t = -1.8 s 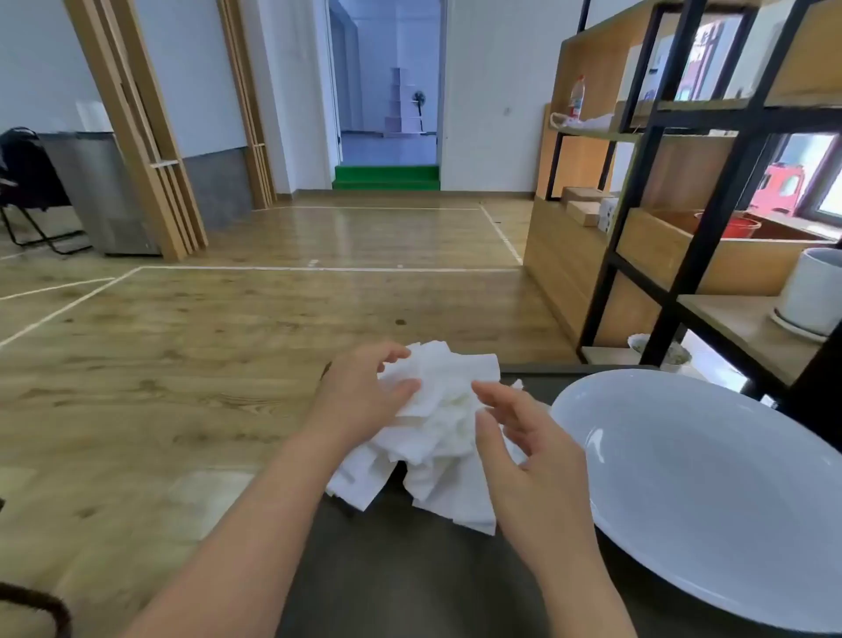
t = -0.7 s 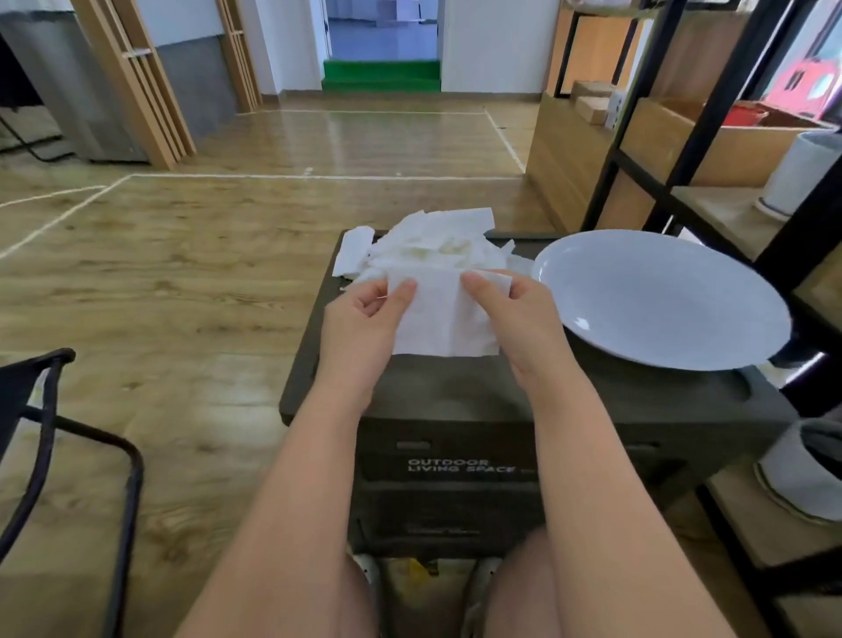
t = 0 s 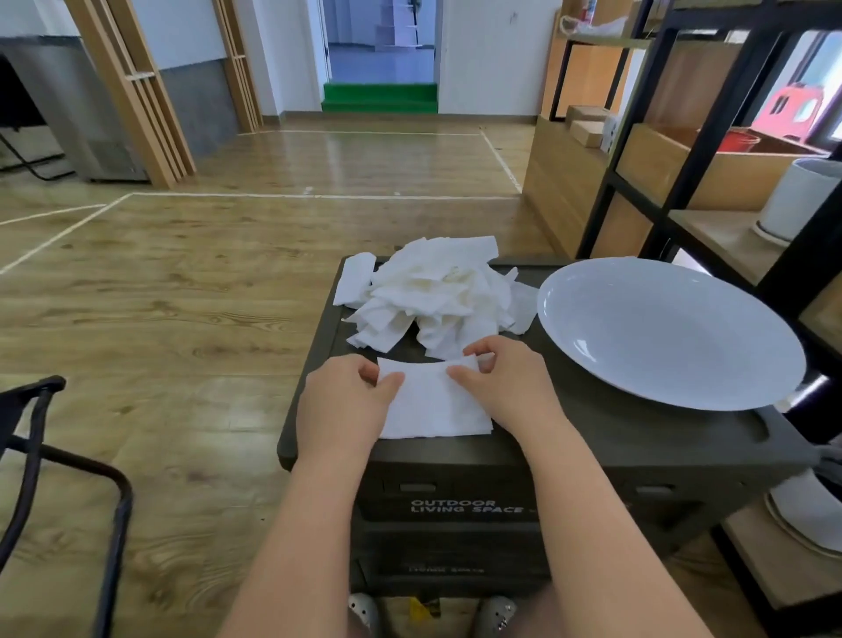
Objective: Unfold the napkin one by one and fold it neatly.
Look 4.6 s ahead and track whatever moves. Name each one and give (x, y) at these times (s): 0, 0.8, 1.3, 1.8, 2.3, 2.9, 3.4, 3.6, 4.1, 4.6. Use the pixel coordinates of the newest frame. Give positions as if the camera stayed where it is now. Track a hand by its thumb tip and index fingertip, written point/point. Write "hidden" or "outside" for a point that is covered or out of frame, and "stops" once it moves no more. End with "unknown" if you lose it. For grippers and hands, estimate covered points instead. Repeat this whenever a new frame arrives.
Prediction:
white paper napkin: hidden hidden (452, 275) (472, 278) (442, 339) (434, 389) (438, 403) stops
left hand: (395, 363)/(382, 373) (385, 337)/(375, 343) (437, 261)/(438, 255) (433, 254)/(447, 248) (411, 315)/(420, 326) (395, 343)/(375, 379) (402, 358)/(381, 384) (403, 362)/(377, 382) (404, 365)/(372, 386) (427, 370)/(421, 373)
right hand: (451, 361)/(464, 345) (462, 370)/(479, 345) (485, 323)/(487, 313) (479, 307)/(512, 256) (470, 312)/(456, 332) (465, 344)/(491, 381) (460, 357)/(483, 381) (457, 359)/(479, 380) (458, 369)/(482, 372) (453, 362)/(457, 363)

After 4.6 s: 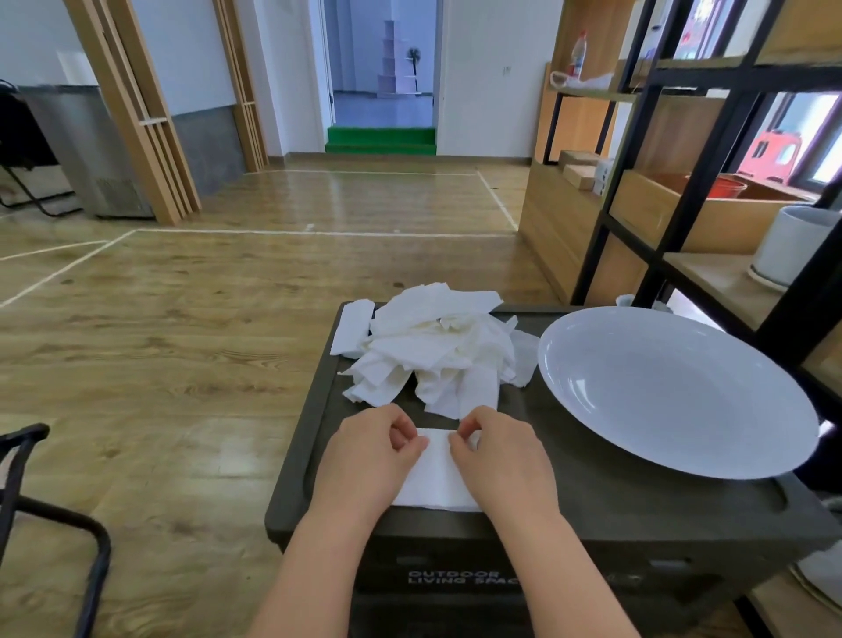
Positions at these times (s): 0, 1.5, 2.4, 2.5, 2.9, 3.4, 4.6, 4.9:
white paper napkin: hidden (443, 409) (434, 460) (435, 462) (435, 468) (431, 469) (432, 481) (432, 481)
white paper napkin: (351, 328) (351, 328) (351, 328) (351, 328) (351, 328) (351, 328) (384, 290) (447, 437)
left hand: (425, 430)/(419, 433) (408, 389)/(407, 409) (390, 452)/(378, 480) (392, 452)/(381, 480) (392, 468)/(378, 469) (381, 454)/(373, 473) (364, 293)/(368, 298) (419, 386)/(429, 392)
right hand: (452, 421)/(457, 421) (476, 384)/(467, 384) (471, 432)/(487, 447) (471, 435)/(489, 452) (468, 442)/(496, 424) (465, 440)/(484, 435) (437, 386)/(454, 373) (466, 396)/(469, 387)

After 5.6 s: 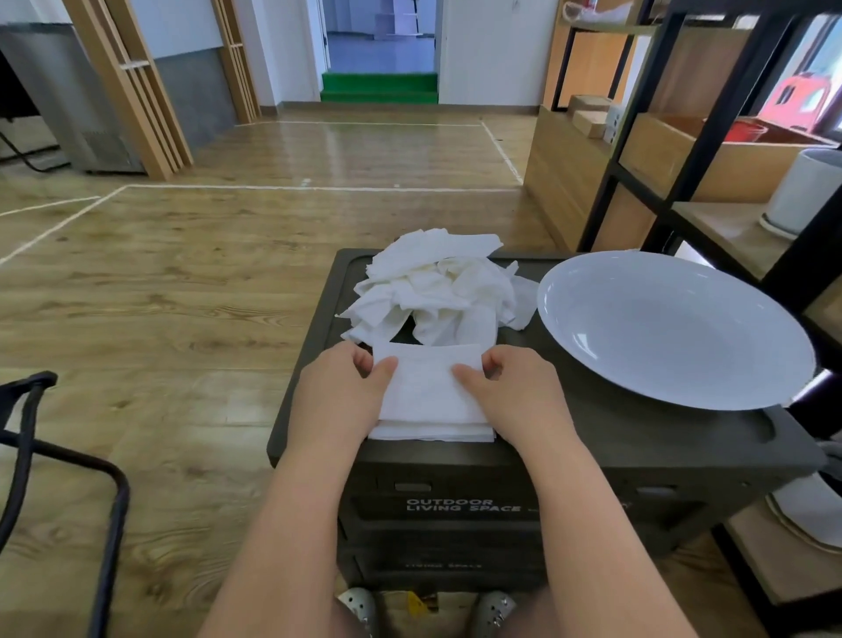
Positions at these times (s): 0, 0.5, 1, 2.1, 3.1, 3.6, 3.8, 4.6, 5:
white paper napkin: (429, 383) (428, 397) (427, 401) (468, 412) hidden hidden hidden hidden hidden
white paper napkin: hidden hidden hidden (482, 321) (426, 383) (421, 399) (421, 400) (425, 393) (425, 393)
left hand: (388, 350)/(372, 372) (391, 366)/(373, 386) (389, 372)/(359, 371) (487, 323)/(476, 295) (390, 356)/(374, 391) (388, 371)/(377, 385) (380, 375)/(375, 389) (357, 301)/(351, 286) (350, 272)/(358, 272)
right hand: (460, 359)/(486, 384) (455, 367)/(475, 382) (453, 375)/(479, 379) (479, 298)/(470, 310) (468, 343)/(476, 361) (466, 360)/(477, 371) (467, 364)/(479, 374) (456, 347)/(468, 357) (459, 342)/(472, 355)

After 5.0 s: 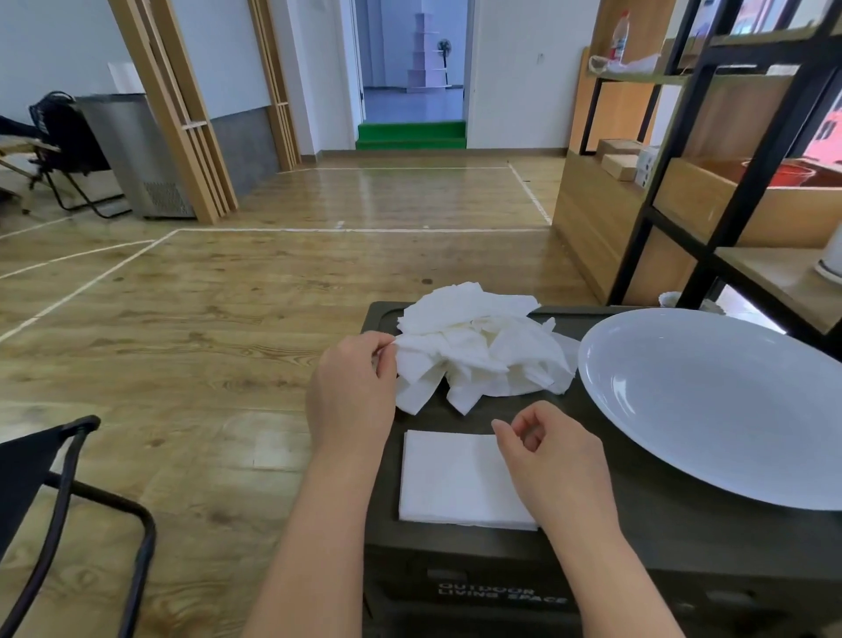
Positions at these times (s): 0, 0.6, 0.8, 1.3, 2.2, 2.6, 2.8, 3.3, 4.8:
white paper napkin: (418, 355) (460, 365) (482, 374) (569, 377) (465, 444) (467, 469) (464, 475) (464, 483) (477, 496)
white paper napkin: hidden (424, 381) (440, 387) (407, 368) (407, 387) (407, 387) (407, 387) (407, 387) (405, 377)
left hand: (385, 339)/(393, 337) (402, 344)/(414, 342) (413, 358)/(427, 352) (354, 364)/(362, 361) (429, 376)/(415, 433) (416, 407)/(411, 450) (415, 413)/(409, 450) (417, 421)/(409, 457) (478, 397)/(433, 382)
right hand: (497, 414)/(511, 429) (463, 398)/(510, 343) (476, 383)/(512, 336) (560, 367)/(563, 357) (497, 396)/(498, 438) (506, 420)/(534, 466) (504, 427)/(530, 466) (501, 436)/(527, 469) (492, 423)/(498, 422)

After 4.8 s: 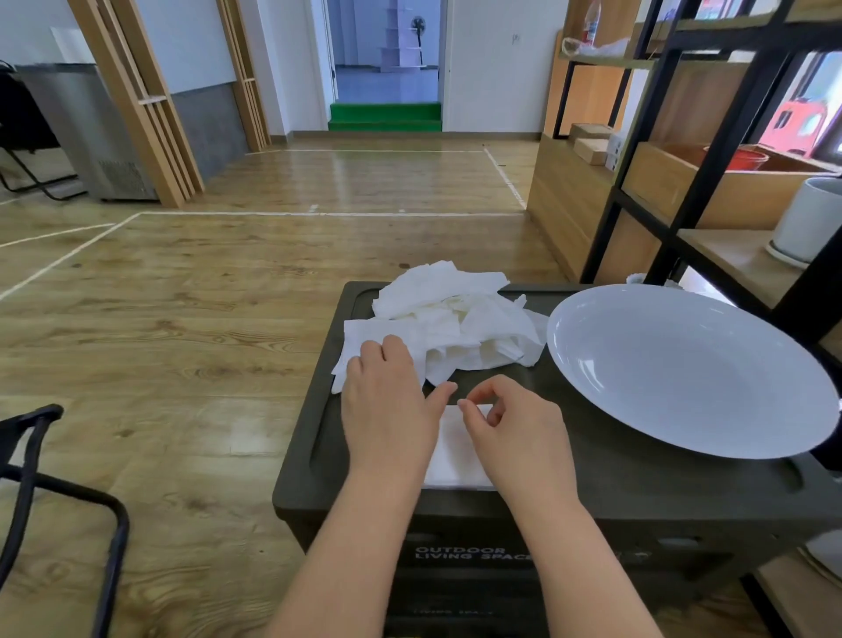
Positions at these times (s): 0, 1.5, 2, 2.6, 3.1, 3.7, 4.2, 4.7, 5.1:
white paper napkin: (378, 347) (442, 389) (443, 431) (433, 445) (433, 450) (448, 454) (449, 446) (446, 454) (446, 454)
left hand: (450, 368)/(406, 354) (401, 340)/(402, 384) (401, 374)/(378, 416) (392, 390)/(385, 417) (393, 395)/(385, 412) (426, 393)/(419, 402) (387, 392)/(383, 405) (410, 376)/(393, 358) (369, 345)/(376, 351)
right hand: (464, 392)/(469, 391) (469, 355)/(464, 375) (480, 376)/(497, 414) (475, 386)/(486, 399) (472, 399)/(486, 411) (463, 396)/(477, 407) (502, 396)/(513, 414) (507, 380)/(518, 403) (495, 368)/(502, 390)

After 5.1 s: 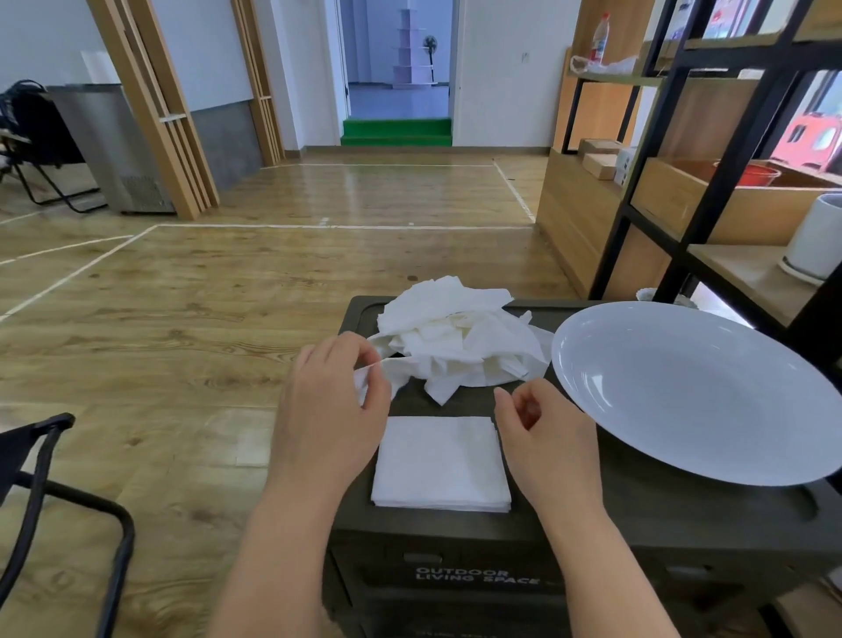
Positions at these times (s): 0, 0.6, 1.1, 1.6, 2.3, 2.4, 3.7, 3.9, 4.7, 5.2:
white paper napkin: (384, 374) (432, 400) (443, 429) (437, 455) (438, 459) (439, 461) (443, 475) stops
white paper napkin: hidden hidden (478, 304) (478, 304) (478, 304) (478, 304) (508, 288) (512, 285) (451, 406) (442, 415)
left hand: (371, 362)/(378, 368) (380, 353)/(392, 359) (396, 391)/(399, 418) (389, 410)/(378, 434) (389, 417)/(370, 430) (380, 417)/(367, 431) (507, 274)/(504, 282) (504, 266)/(500, 273) (421, 367)/(401, 348) (408, 378)/(384, 318)
right hand: (497, 387)/(504, 409) (449, 403)/(450, 385) (472, 390)/(467, 412) (478, 411)/(488, 437) (484, 416)/(500, 418) (486, 416)/(501, 421) (523, 360)/(520, 362) (528, 351)/(533, 341) (482, 352)/(476, 348) (490, 363)/(519, 318)

